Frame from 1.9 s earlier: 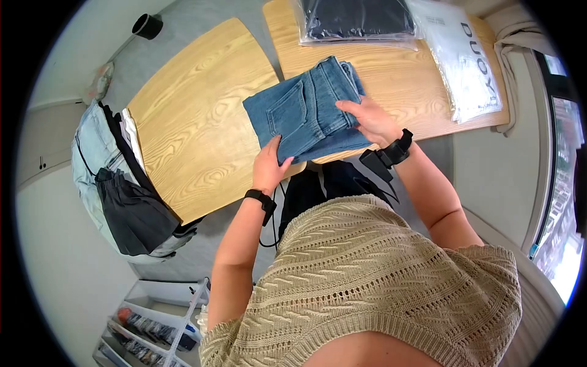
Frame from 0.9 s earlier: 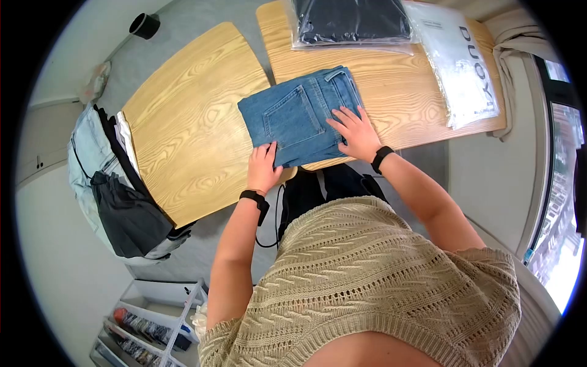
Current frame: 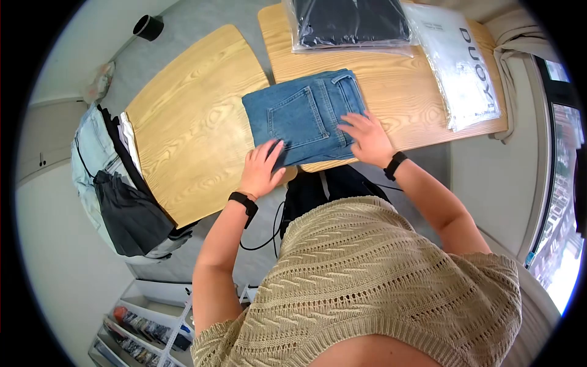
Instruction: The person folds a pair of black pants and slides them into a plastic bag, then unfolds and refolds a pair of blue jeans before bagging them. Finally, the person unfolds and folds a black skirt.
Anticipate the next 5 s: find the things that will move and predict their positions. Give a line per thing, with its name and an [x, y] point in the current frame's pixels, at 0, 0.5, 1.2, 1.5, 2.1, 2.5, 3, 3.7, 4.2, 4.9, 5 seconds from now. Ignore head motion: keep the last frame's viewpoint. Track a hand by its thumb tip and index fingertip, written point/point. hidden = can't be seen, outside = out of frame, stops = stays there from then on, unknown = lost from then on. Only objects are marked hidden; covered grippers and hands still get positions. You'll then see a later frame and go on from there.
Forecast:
folded blue jeans: [305, 117] [306, 117] [306, 117] [306, 117] [306, 117] [306, 117] [314, 119] [316, 119] [371, 109] [249, 157] [249, 157]
clear plastic bag: [454, 64] [454, 64] [455, 58] [455, 57] [397, 77] [291, 128] [213, 135] [211, 135] [200, 144] [190, 139] [190, 139]
left hand: [283, 168]/[284, 141] [302, 165]/[308, 133] [301, 165]/[306, 134] unknown
right hand: [350, 137]/[336, 123] [344, 128]/[340, 109] [446, 79]/[447, 78] [454, 74]/[455, 76] [343, 85]/[344, 82] [240, 175]/[239, 171] [344, 108]/[358, 95] [350, 114]/[352, 105] [396, 126]/[399, 88] [260, 142]/[262, 132] [261, 142]/[264, 133]

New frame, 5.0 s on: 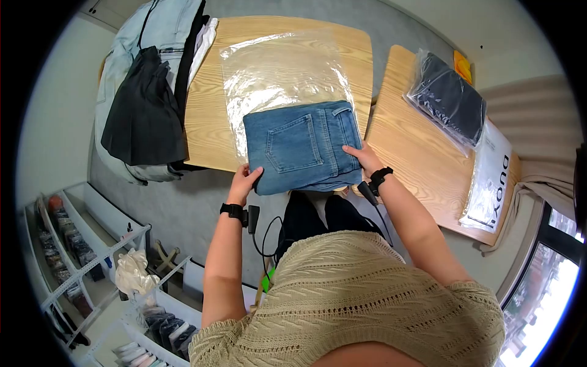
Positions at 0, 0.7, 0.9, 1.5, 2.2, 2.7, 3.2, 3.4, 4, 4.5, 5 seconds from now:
folded blue jeans: [303, 147] [309, 138] [321, 131] [332, 138] [359, 136] [401, 140] [365, 167] [346, 183] [341, 162] [317, 117] [301, 125]
clear plastic bag: [286, 92] [286, 92] [286, 92] [286, 92] [284, 108] [292, 106] [297, 95] [302, 96] [305, 93] [301, 93] [291, 100]
left hand: [262, 166]/[254, 160] [292, 162]/[273, 139] [323, 162]/[310, 135] [340, 181]/[350, 152] [276, 181]/[274, 169] [273, 170]/[272, 168] [293, 162]/[306, 143] [294, 155]/[299, 124] [300, 163]/[316, 130] [305, 175]/[326, 151] [292, 180]/[308, 161]
right hand: [344, 145]/[344, 138] [349, 146]/[354, 112] [348, 147]/[343, 129] [346, 151]/[354, 138] [377, 142]/[372, 138] [421, 152]/[415, 147] [393, 190]/[394, 175] [376, 201]/[373, 186] [349, 163]/[355, 156] [320, 125]/[327, 120] [333, 122]/[341, 113]

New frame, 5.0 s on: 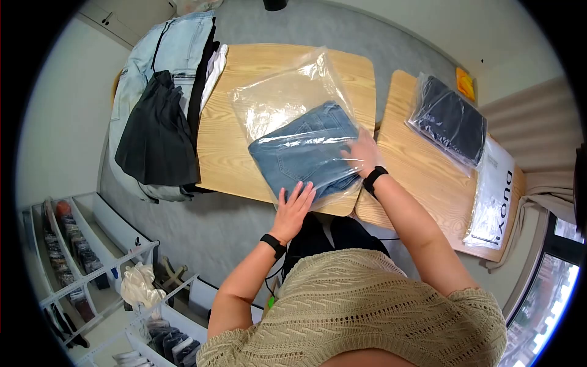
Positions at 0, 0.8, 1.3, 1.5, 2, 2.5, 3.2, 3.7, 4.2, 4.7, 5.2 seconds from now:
folded blue jeans: [307, 154] [311, 155] [293, 112] [289, 97] [290, 98] [290, 98] [301, 116] [306, 115] [327, 202] [325, 76] [320, 124]
clear plastic bag: [298, 130] [302, 135] [300, 129] [297, 123] [299, 124] [308, 134] [314, 157] [318, 142] [335, 151] [333, 94] [326, 166]
left hand: [299, 207]/[313, 189] [309, 223]/[315, 204] [310, 220]/[315, 206] [310, 219]/[315, 203] [306, 221]/[305, 217] [287, 200]/[288, 209] [275, 229]/[274, 231] [207, 176]/[212, 198] [124, 93]/[124, 119] [166, 113]/[171, 133] [262, 227]/[265, 237]
right hand: [337, 151]/[346, 142] [330, 174]/[326, 173] [310, 133]/[308, 135] [307, 114]/[306, 116] [324, 141]/[318, 132] [398, 146]/[393, 155] [390, 192]/[393, 197] [423, 131]/[420, 142] [493, 59]/[493, 78] [468, 97]/[462, 115] [396, 210]/[394, 218]

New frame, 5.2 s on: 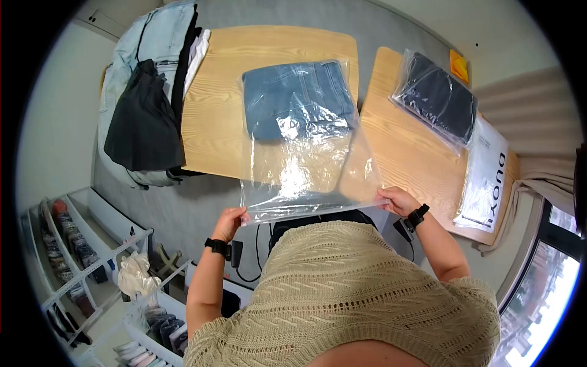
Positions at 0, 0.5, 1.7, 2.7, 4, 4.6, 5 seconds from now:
folded blue jeans: [298, 100] [297, 109] [297, 109] [296, 122] [295, 122] [297, 134] [295, 131]
clear plastic bag: [305, 142] [303, 143] [301, 133] [294, 122] [294, 122] [297, 134] [296, 131]
left hand: [243, 205]/[246, 215] [237, 173]/[249, 155] [253, 160]/[260, 156] [235, 141]/[241, 148] [237, 147]/[241, 153] [240, 159]/[245, 169] [272, 150]/[267, 132]
right hand: [379, 186]/[377, 194] [374, 152]/[359, 137] [361, 139]/[352, 137] [370, 117]/[364, 125] [363, 136]/[356, 141] [348, 143]/[352, 139] [291, 144]/[292, 125]

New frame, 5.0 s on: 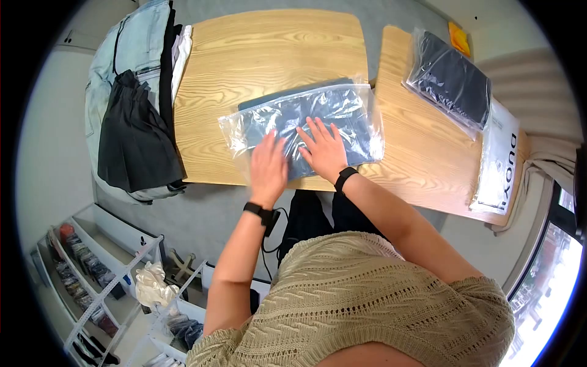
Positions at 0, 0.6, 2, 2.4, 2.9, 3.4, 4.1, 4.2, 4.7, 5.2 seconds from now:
left hand: [282, 156]/[274, 136] [292, 145]/[288, 121] [295, 142]/[288, 115] [297, 149]/[295, 123] [290, 144]/[286, 120] [291, 142]/[289, 115] [289, 138]/[286, 111] [284, 135]/[283, 114] [266, 179]/[273, 160] [252, 158]/[256, 141]
right hand: [302, 146]/[300, 125] [315, 139]/[311, 118] [299, 133]/[296, 111] [341, 131]/[340, 111] [340, 132]/[337, 113] [325, 126]/[321, 104] [322, 121]/[318, 98] [330, 122]/[325, 97] [358, 170]/[349, 151] [358, 167]/[372, 137]

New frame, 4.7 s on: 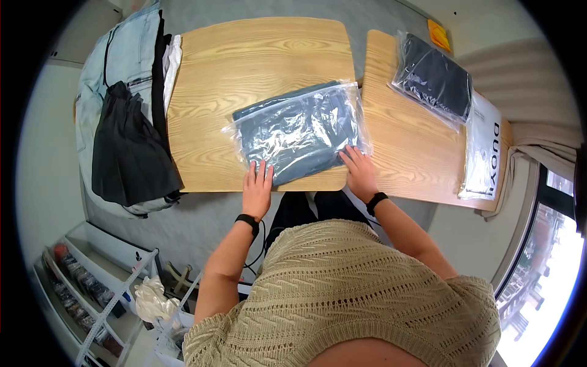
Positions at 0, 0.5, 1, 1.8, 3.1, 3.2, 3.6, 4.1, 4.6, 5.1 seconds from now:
folded blue jeans: [297, 133] [300, 128] [270, 116] [280, 129] [282, 128] [282, 128] [282, 128] [281, 131] [286, 131] [406, 123]
clear plastic bag: [298, 133] [300, 126] [273, 114] [281, 129] [283, 128] [283, 128] [283, 128] [281, 131] [286, 131] [406, 123]
left hand: [264, 183]/[270, 164] [252, 163]/[256, 147] [200, 138]/[199, 117] [225, 136]/[225, 140] [273, 139]/[267, 116] [273, 139]/[268, 115] [273, 138]/[268, 115] [228, 153]/[215, 148] [241, 165]/[234, 147] [346, 129]/[342, 105]
right hand: [351, 169]/[342, 151] [352, 165]/[364, 137] [326, 116]/[328, 96] [333, 117]/[333, 114] [291, 138]/[287, 118] [291, 137]/[287, 118] unknown

